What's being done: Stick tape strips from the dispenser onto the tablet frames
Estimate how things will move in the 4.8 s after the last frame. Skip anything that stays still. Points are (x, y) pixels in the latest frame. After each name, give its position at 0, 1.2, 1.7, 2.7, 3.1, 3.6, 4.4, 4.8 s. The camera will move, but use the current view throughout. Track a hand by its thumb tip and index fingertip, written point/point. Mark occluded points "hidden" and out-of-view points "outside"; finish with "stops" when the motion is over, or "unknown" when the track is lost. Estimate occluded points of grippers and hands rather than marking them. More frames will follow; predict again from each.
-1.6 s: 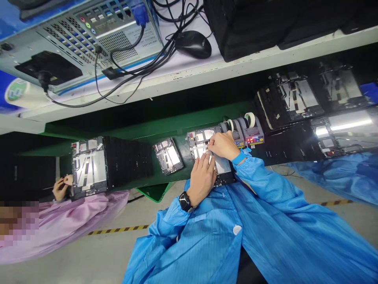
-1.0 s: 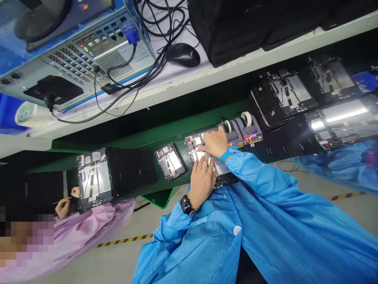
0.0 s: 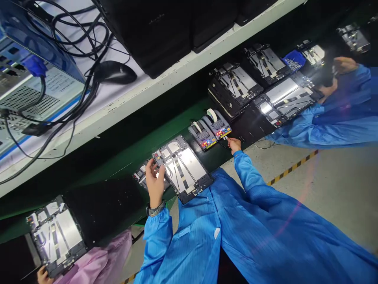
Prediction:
short white tape strip: (228, 142) (191, 116) (163, 121) (165, 129) (164, 130) (163, 127) (173, 122) (146, 148)
short white tape strip: (225, 137) (191, 129) hidden hidden hidden hidden hidden hidden
left hand: (163, 167)/(153, 159) (185, 144)/(179, 134) (183, 145)/(179, 135) (182, 146)/(180, 137) (182, 147)/(181, 137) (183, 147)/(179, 139) (171, 150)/(167, 135) (150, 167)/(148, 160)
right hand: (227, 138)/(229, 139) (191, 137)/(193, 120) (183, 142)/(167, 121) (185, 144)/(169, 132) (184, 145)/(170, 132) (184, 145)/(168, 130) (181, 144)/(175, 126) (167, 158)/(150, 150)

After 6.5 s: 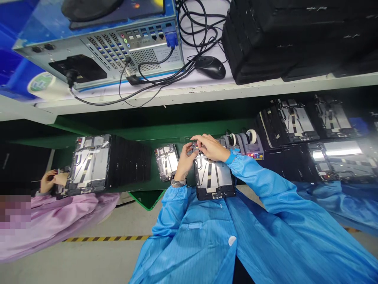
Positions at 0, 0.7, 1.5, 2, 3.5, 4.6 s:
tablet frame with silver battery: (214, 171) (214, 171) (214, 171) (214, 171) (168, 173) (166, 160)
short white tape strip: (188, 139) (197, 152) (197, 152) (198, 152) hidden hidden
left hand: (197, 150)/(193, 144) (197, 151)/(194, 144) (197, 152)/(197, 147) (197, 152)/(200, 149) (156, 182)/(151, 171) (155, 163)/(151, 162)
right hand: (203, 148)/(191, 141) (209, 161)/(201, 153) (210, 158)/(200, 153) (211, 154)/(201, 153) (226, 183)/(223, 171) unknown

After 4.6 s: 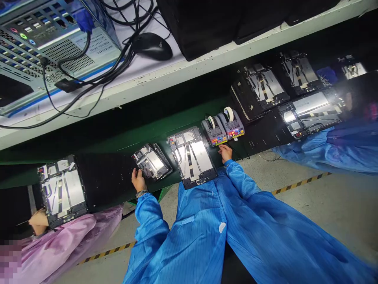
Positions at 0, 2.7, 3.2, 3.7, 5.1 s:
short white tape strip: (236, 139) hidden hidden (236, 134) (195, 109)
short white tape strip: hidden hidden hidden (232, 142) (196, 120)

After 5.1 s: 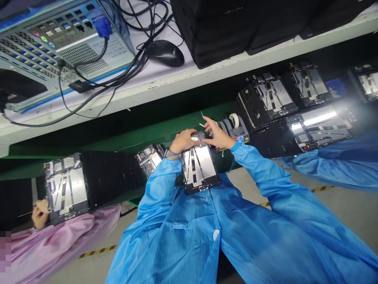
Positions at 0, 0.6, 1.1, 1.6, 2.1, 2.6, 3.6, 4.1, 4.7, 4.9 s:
short white tape strip: (202, 114) (190, 124) (195, 114) (200, 125) (168, 138) (163, 144) (163, 143) (171, 155) stops
left hand: (201, 142)/(198, 132) (200, 142)/(198, 133) (202, 142)/(198, 132) (180, 138)/(181, 129) (168, 150)/(167, 140) (173, 153)/(168, 141) (176, 152)/(169, 141) (175, 152)/(170, 143) (175, 152)/(173, 147) (175, 152)/(175, 149)
right hand: (204, 139)/(203, 116) (204, 141)/(193, 126) (201, 140)/(199, 117) (199, 151)/(200, 126) (183, 153)/(171, 138) (178, 151)/(163, 145) (178, 149)/(166, 144) (183, 160)/(176, 155) (185, 155)/(177, 153) (185, 153)/(177, 153)

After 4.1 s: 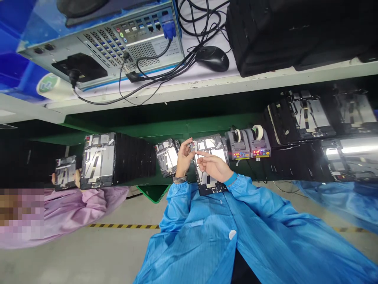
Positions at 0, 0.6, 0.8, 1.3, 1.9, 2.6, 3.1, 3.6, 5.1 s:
long thin tape strip: hidden hidden hidden hidden hidden (238, 162) (242, 164) (197, 151) (197, 154)
left hand: (197, 150)/(192, 141) (197, 150)/(194, 145) (197, 150)/(196, 147) (197, 150)/(198, 147) (197, 149)/(197, 147) (196, 150)/(195, 146) (191, 154)/(187, 142) (191, 156)/(188, 147) (197, 156)/(194, 147)
right hand: (203, 159)/(197, 153) (206, 155)/(198, 152) (206, 153)/(198, 151) (204, 156)/(197, 152) (211, 147)/(204, 148) (241, 161)/(241, 161) (242, 164)/(243, 165) (200, 155)/(202, 158) (205, 156)/(204, 154)

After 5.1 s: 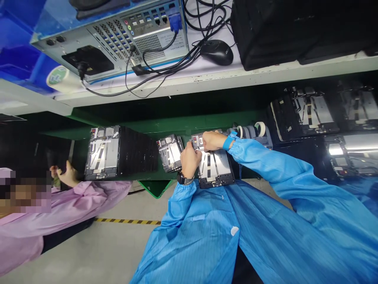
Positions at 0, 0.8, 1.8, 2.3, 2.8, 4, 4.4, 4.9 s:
long thin tape strip: (199, 148) (204, 146) (206, 146) stops
right hand: (207, 150)/(206, 148) (215, 147)/(217, 149) (219, 148)/(219, 150) (220, 148)/(219, 150) (219, 149)/(220, 150) (222, 147)/(223, 147) (226, 145)/(228, 146) (219, 147)/(220, 141)

